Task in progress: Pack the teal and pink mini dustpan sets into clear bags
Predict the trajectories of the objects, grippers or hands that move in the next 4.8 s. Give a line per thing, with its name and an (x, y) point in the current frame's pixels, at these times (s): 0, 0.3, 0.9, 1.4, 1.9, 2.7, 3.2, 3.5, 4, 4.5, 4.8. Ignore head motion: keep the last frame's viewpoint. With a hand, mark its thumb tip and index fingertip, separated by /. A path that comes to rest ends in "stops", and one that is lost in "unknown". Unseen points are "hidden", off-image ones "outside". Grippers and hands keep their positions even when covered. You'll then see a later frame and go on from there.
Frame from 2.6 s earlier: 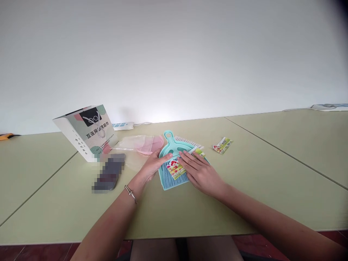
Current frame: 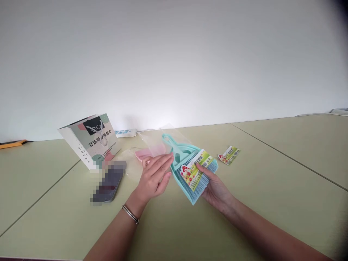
teal mini dustpan: (189, 167) (187, 168) (191, 162) (183, 163) (194, 217) (195, 220) (194, 215) (189, 215) (195, 214) (287, 174) (273, 169)
teal mini brush: (187, 164) (186, 164) (188, 160) (181, 160) (192, 211) (193, 214) (192, 211) (188, 210) (193, 209) (284, 171) (271, 166)
large colorful label card: (195, 169) (195, 173) (195, 170) (184, 172) (191, 222) (193, 226) (194, 227) (189, 226) (194, 227) (288, 180) (276, 175)
large clear plastic bag: (163, 145) (176, 149) (176, 149) (178, 153) (192, 211) (197, 231) (199, 236) (190, 219) (195, 219) (286, 176) (274, 172)
left hand: (168, 172)/(176, 158) (181, 182)/(190, 172) (171, 157)/(174, 157) (178, 173)/(177, 164) (181, 220)/(181, 202) (172, 255)/(151, 214) outside/(179, 248) (167, 248)/(172, 251) (170, 241)/(162, 219) (165, 171)/(164, 167) (163, 166)/(159, 165)
right hand: (195, 163)/(188, 161) (191, 167)/(186, 166) (194, 165)/(193, 159) (199, 161)/(206, 163) (212, 216)/(203, 208) (242, 256)/(239, 222) outside/(246, 233) (229, 245)/(225, 248) (221, 220)/(218, 206) (320, 178)/(318, 180) (298, 173)/(309, 175)

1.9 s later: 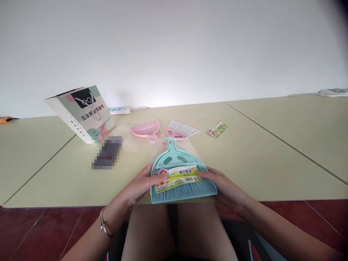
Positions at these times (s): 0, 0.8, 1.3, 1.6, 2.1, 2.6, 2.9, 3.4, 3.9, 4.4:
teal mini dustpan: (180, 174) (181, 177) (181, 175) (177, 175) (181, 173) (261, 144) (251, 141) (254, 142) stops
teal mini brush: (178, 170) (180, 173) (179, 171) (176, 171) (180, 169) (259, 141) (250, 138) stops
pink mini dustpan: (145, 130) (145, 130) (145, 130) (145, 130) (145, 130) (145, 130) (143, 129) (176, 128) (167, 147) (167, 152)
large colorful label card: (177, 177) (180, 181) (180, 183) (176, 182) (180, 182) (260, 148) (252, 146) stops
large clear plastic bag: (178, 168) (182, 182) (183, 187) (177, 176) (181, 175) (259, 145) (252, 143) (257, 147) stops
left hand: (169, 175)/(170, 165) (161, 196)/(145, 175) (161, 220)/(167, 194) (158, 195)/(161, 197) (160, 191)/(154, 177) (157, 143)/(157, 140) (156, 139)/(152, 139) (148, 136)/(142, 132) (154, 134)/(157, 127) (157, 140)/(160, 130)
right hand: (194, 172)/(188, 168) (212, 193)/(215, 177) (215, 215)/(218, 183) (204, 191)/(201, 194) (201, 174)/(200, 167) (284, 145)/(282, 147) (270, 143)/(278, 145) (213, 118)/(216, 116) (182, 146)/(184, 150) (182, 142)/(178, 137)

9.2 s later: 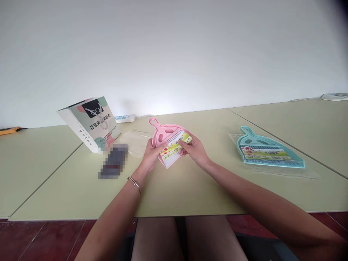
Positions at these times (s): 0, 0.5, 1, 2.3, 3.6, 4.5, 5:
pink mini dustpan: (169, 141) (174, 140) (189, 139) (177, 144) (172, 141) (173, 137) (174, 136)
pink mini brush: (167, 138) (171, 136) (186, 138) (174, 140) (170, 137) (172, 135) (173, 134)
small colorful label card: (176, 146) (175, 142) (192, 137) (181, 142) (173, 137) (173, 138) (175, 135)
small clear plastic bag: (136, 143) (136, 143) (154, 142) (165, 131) (167, 136) (173, 136) (174, 137)
left hand: (167, 141)/(160, 139) (169, 142)/(161, 137) (160, 144)/(155, 155) (167, 146)/(172, 145) (168, 148)/(168, 144) (162, 147)/(158, 141) (171, 154)/(165, 143)
right hand: (176, 141)/(178, 134) (181, 141)/(181, 139) (196, 136)/(193, 133) (183, 143)/(183, 140) (189, 138)/(195, 147) (189, 143)/(188, 139) (191, 138)/(190, 139)

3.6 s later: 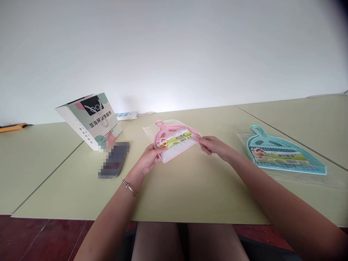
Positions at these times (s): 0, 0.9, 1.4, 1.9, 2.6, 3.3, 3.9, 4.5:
pink mini brush: (172, 136) (174, 134) (175, 133) (175, 139) (173, 143) (175, 137) (175, 142) (175, 144)
small colorful label card: (175, 139) (175, 139) (176, 137) (177, 144) (175, 146) (182, 141) (187, 146) (188, 149)
small clear plastic bag: (169, 136) (175, 136) (176, 137) (177, 144) (176, 148) (179, 139) (175, 144) (171, 142)
left hand: (170, 148)/(169, 143) (163, 147)/(159, 140) (172, 155)/(166, 143) (165, 148)/(163, 152) (163, 143)/(159, 149) (161, 137)/(160, 143) (154, 133)/(162, 138) (158, 142)/(156, 138)
right hand: (192, 138)/(199, 148) (192, 143)/(191, 139) (194, 138)/(193, 139) (193, 145)/(196, 148) (194, 146)/(192, 150) (190, 139)/(188, 139) (191, 142)/(191, 138) (194, 142)/(193, 138)

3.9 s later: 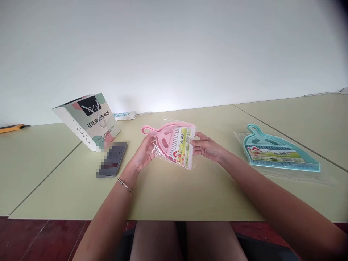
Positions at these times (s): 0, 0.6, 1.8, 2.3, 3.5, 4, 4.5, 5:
teal mini dustpan: (276, 150) (276, 150) (276, 150) (276, 150) (276, 150) (245, 143) (216, 137) (165, 139)
teal mini brush: (272, 147) (272, 147) (272, 147) (272, 147) (272, 147) (241, 141) (215, 135) (163, 136)
pink mini dustpan: (174, 143) (175, 145) (174, 144) (178, 150) (153, 138) (154, 138) (151, 137) (151, 137)
pink mini brush: (172, 141) (173, 144) (174, 143) (179, 142) stops
large colorful label card: (276, 154) (276, 154) (276, 154) (276, 154) (276, 154) (241, 151) (215, 148) (184, 166)
small colorful label card: (183, 146) (185, 148) (215, 137) stops
large clear plastic bag: (278, 157) (278, 157) (278, 157) (278, 157) (278, 157) (245, 150) (216, 144) (167, 147)
small clear plastic bag: (172, 144) (169, 141) (126, 140) stops
left hand: (152, 133)/(160, 137) (156, 141)/(154, 138) (158, 141)/(158, 129) (177, 152)/(176, 143) (148, 150)/(157, 147) (151, 145)/(159, 140) (164, 140)/(164, 132) (148, 134)/(148, 132)
right hand: (188, 142)/(189, 138) (191, 142)/(190, 137) (188, 140)/(186, 136) (181, 147)/(176, 144) (201, 132)/(193, 130) unknown

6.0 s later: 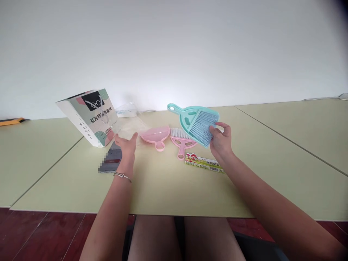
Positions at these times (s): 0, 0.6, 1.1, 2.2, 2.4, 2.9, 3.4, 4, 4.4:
teal mini dustpan: (197, 123) (180, 144) (147, 129) (176, 146) (176, 150) (175, 146) (175, 146) (179, 150) (181, 152)
teal mini brush: (195, 122) (180, 142) (185, 120) (191, 133) (191, 133) (195, 138) (215, 109) (178, 147) (180, 149)
large clear plastic bag: (128, 125) (130, 133) stops
left hand: (136, 131)/(119, 131) (166, 143)/(165, 133) (148, 129)/(138, 124) (164, 138)/(168, 135) (165, 138)/(168, 137) (162, 136)/(164, 135) (161, 136)/(163, 135) (172, 143)/(171, 140) (174, 143)/(173, 146)
right hand: (208, 126)/(217, 125) (180, 139)/(183, 130) (191, 128)/(185, 127) (185, 138)/(184, 141) (193, 132)/(186, 136) (192, 143)/(184, 144) (230, 110)/(223, 114) (185, 139)/(184, 140) (184, 140)/(186, 134)

